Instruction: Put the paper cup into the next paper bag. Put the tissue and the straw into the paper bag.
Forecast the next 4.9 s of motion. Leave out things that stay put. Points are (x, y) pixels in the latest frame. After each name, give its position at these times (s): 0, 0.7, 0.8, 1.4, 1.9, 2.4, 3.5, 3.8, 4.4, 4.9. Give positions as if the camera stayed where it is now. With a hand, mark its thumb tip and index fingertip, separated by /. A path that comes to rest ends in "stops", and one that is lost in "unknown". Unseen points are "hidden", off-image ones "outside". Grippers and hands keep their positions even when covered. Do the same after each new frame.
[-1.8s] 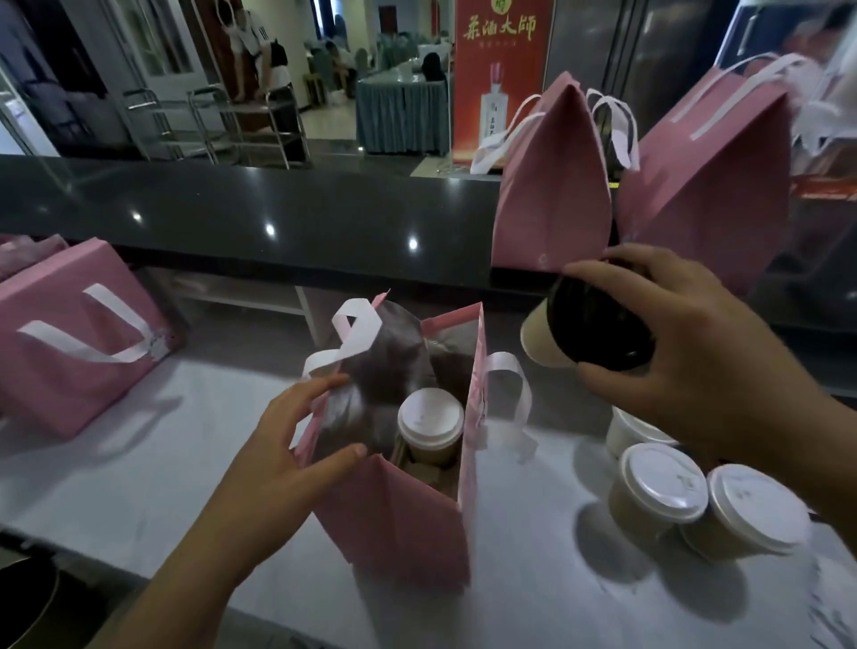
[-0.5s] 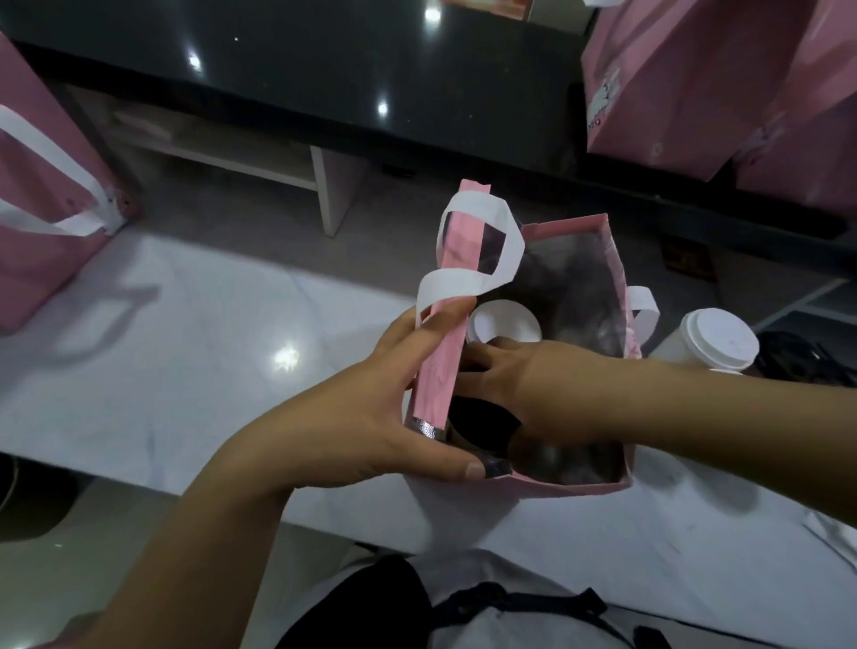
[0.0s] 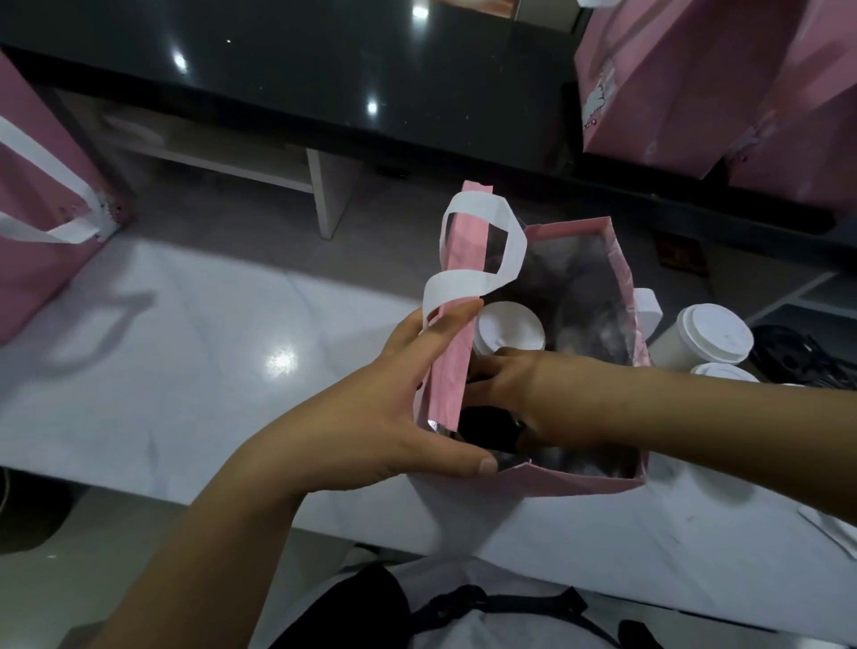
paper cup with black lid: (490, 424) (496, 400) (496, 400) (496, 400) hidden hidden hidden hidden hidden hidden
pink paper bag with white handles: (542, 351) (678, 410) stops
left hand: (496, 462)/(486, 288) (494, 381)/(526, 244) (556, 368)/(608, 199) outside outside outside outside outside outside outside/(853, 559)
right hand: (504, 447)/(443, 404) (614, 376)/(612, 275) (663, 390)/(691, 285) outside outside outside outside outside outside outside

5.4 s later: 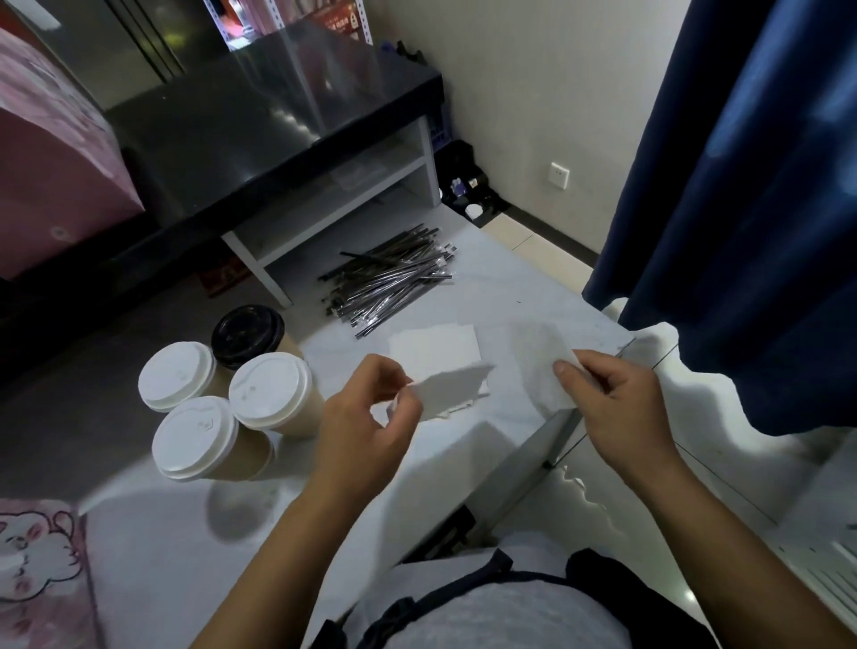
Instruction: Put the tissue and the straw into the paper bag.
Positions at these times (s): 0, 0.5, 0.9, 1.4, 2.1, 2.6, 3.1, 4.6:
white tissues: (536, 364) (465, 438) (448, 446) (449, 420) (408, 446) (382, 476) (382, 479) (389, 439)
wrapped black straws: hidden hidden hidden hidden hidden hidden (403, 309) (416, 398)
left hand: (409, 389)/(408, 388) (427, 428)/(424, 378) (417, 421)/(425, 364) (433, 406)/(398, 326) (380, 439)/(379, 462) (351, 465)/(364, 460) (348, 472)/(369, 450) (365, 433)/(371, 415)
right hand: (558, 364)/(551, 379) (478, 402)/(460, 397) (474, 404)/(454, 420) (463, 391)/(448, 400) (443, 304)/(436, 305) (401, 306)/(384, 290) (405, 307)/(399, 311) (412, 399)/(405, 392)

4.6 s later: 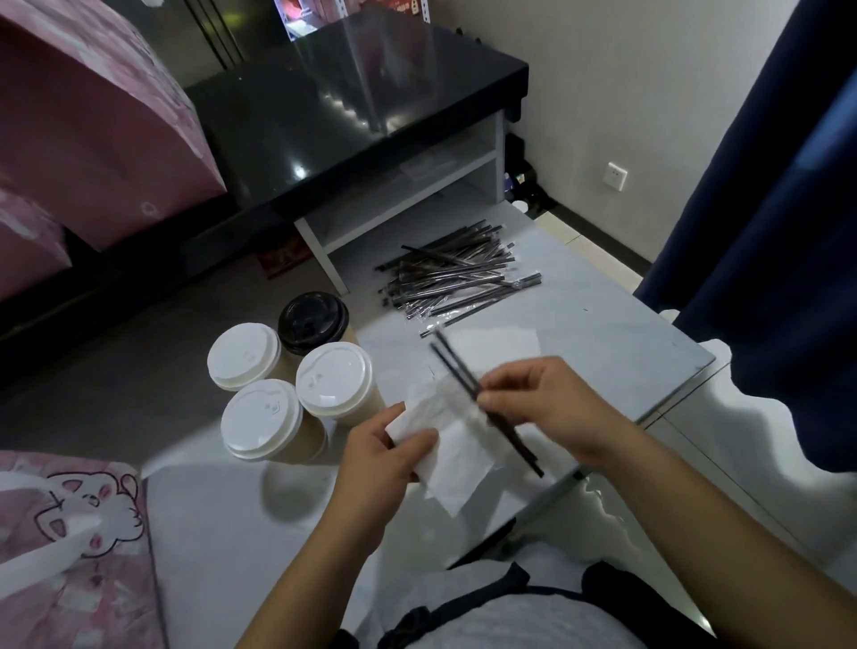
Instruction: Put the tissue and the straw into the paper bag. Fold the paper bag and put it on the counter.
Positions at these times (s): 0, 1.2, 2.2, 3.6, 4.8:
pink paper bag with white handles: (74, 551) (74, 551) (74, 551) outside outside
white tissues: (451, 442) (440, 417) (365, 414) outside hidden
wrapped black straws: (486, 404) (432, 411) (343, 440) hidden hidden
left hand: (431, 434)/(438, 416) (425, 391)/(425, 382) (346, 429)/(350, 420) outside outside
right hand: (481, 404)/(475, 396) (483, 391)/(455, 407) (399, 445)/(371, 437) outside outside

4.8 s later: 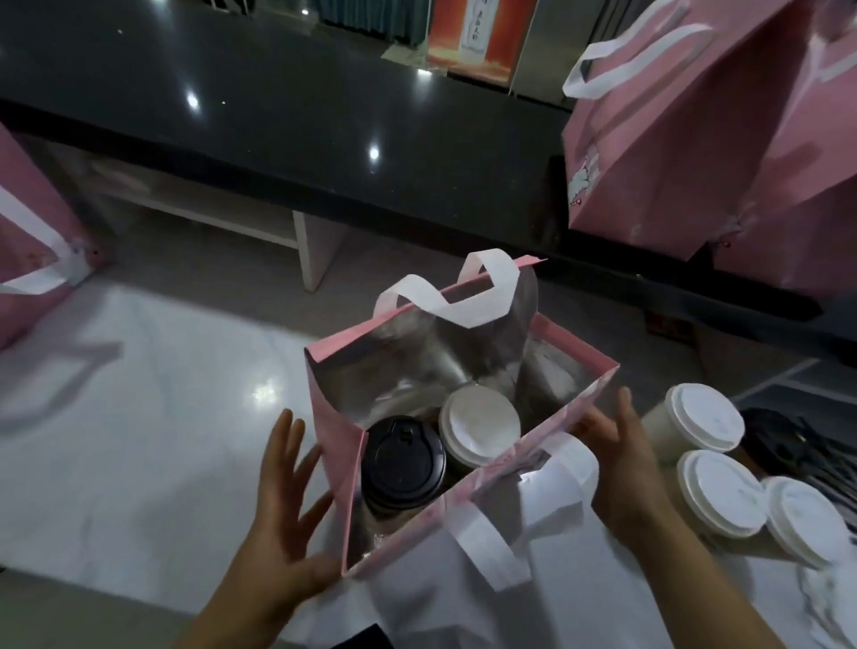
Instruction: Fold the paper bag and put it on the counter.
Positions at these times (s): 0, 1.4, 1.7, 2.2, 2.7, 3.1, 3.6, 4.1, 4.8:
pink paper bag with white handles: (449, 435) (444, 471) (436, 478) (435, 502) (438, 513) (428, 531) (419, 559) (434, 578) (432, 574)
left hand: (366, 589)/(303, 412) (332, 445)/(347, 398) (330, 404)/(343, 375) (334, 400)/(321, 370) (331, 415)/(350, 408) (308, 437)/(320, 391) (374, 503)/(394, 468) (433, 509)/(467, 493) (414, 535)/(463, 479)
right hand: (618, 389)/(550, 402) (552, 457)/(555, 454) (579, 431)/(562, 408) (576, 421)/(593, 373) (582, 434)/(554, 440) (576, 473)/(576, 458) (550, 514)/(526, 484) (494, 565)/(460, 555) (494, 551)/(452, 482)

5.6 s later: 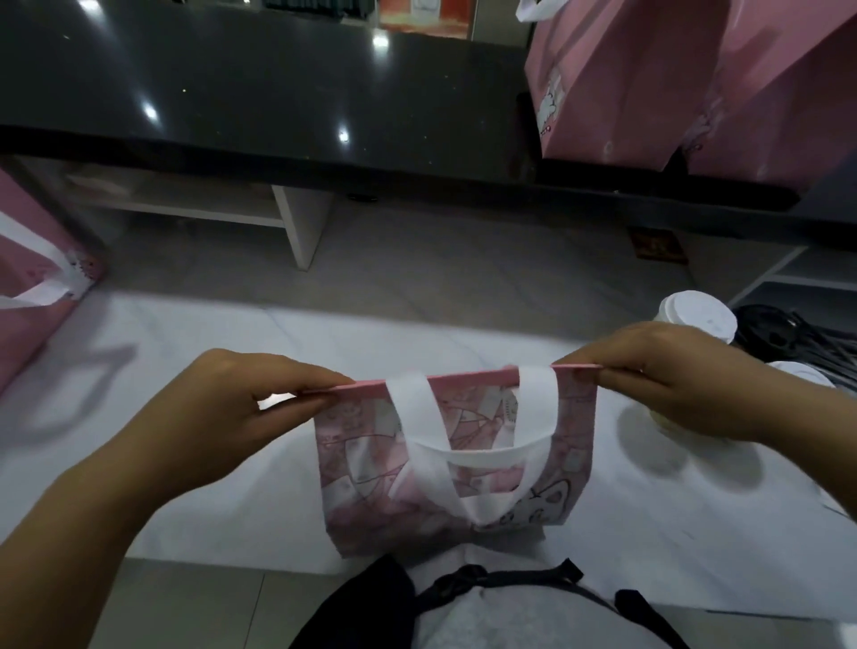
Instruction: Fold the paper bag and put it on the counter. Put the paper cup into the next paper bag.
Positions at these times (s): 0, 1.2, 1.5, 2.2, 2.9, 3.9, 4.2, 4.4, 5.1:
pink paper bag with white handles: (455, 455) (469, 386) (458, 358) (452, 97) (459, 37) (468, 29) stops
left hand: (334, 403)/(359, 385) (403, 378)/(443, 385) (382, 363)/(415, 352) (352, 45)/(407, 40) (439, 36)/(403, 17) (421, 282)/(370, 169) (347, 455)/(279, 363) (248, 521)/(168, 431) outside
right hand: (581, 369)/(543, 371) (548, 394)/(499, 396) (535, 353)/(485, 361) (556, 81)/(518, 67) (506, 42)/(519, 14) (453, 287)/(467, 184) (405, 428)/(390, 344) (339, 462)/(317, 374) outside

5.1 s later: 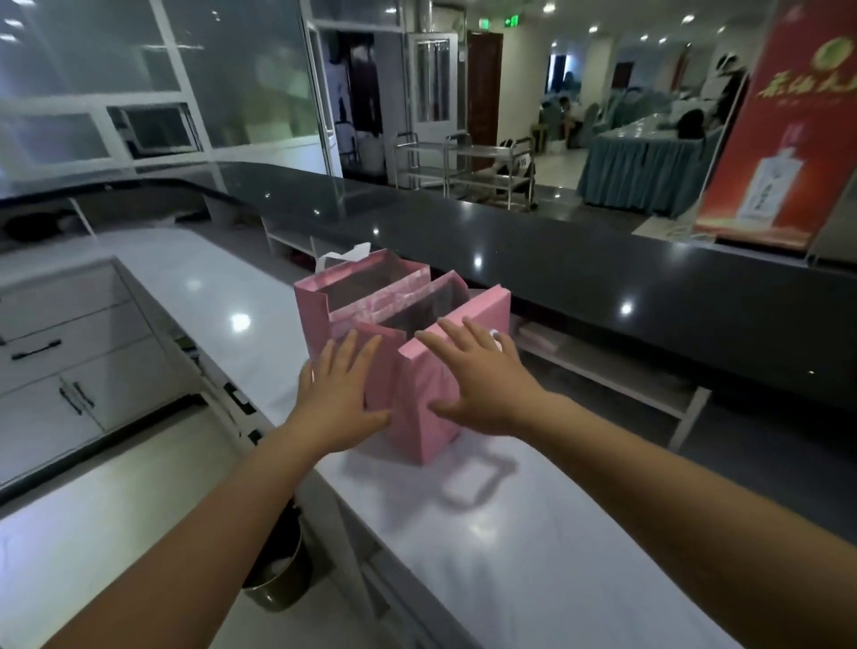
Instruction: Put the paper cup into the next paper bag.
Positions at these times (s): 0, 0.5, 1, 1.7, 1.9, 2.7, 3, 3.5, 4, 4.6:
pink paper bag with white handles: (435, 368) (443, 371) (599, 500) outside outside outside outside outside outside outside
left hand: (393, 409)/(374, 330) (398, 357)/(410, 339) (597, 397)/(627, 368) outside outside outside outside outside outside outside
right hand: (427, 401)/(417, 327) (478, 370)/(463, 361) (726, 477)/(704, 463) outside outside outside outside outside outside outside

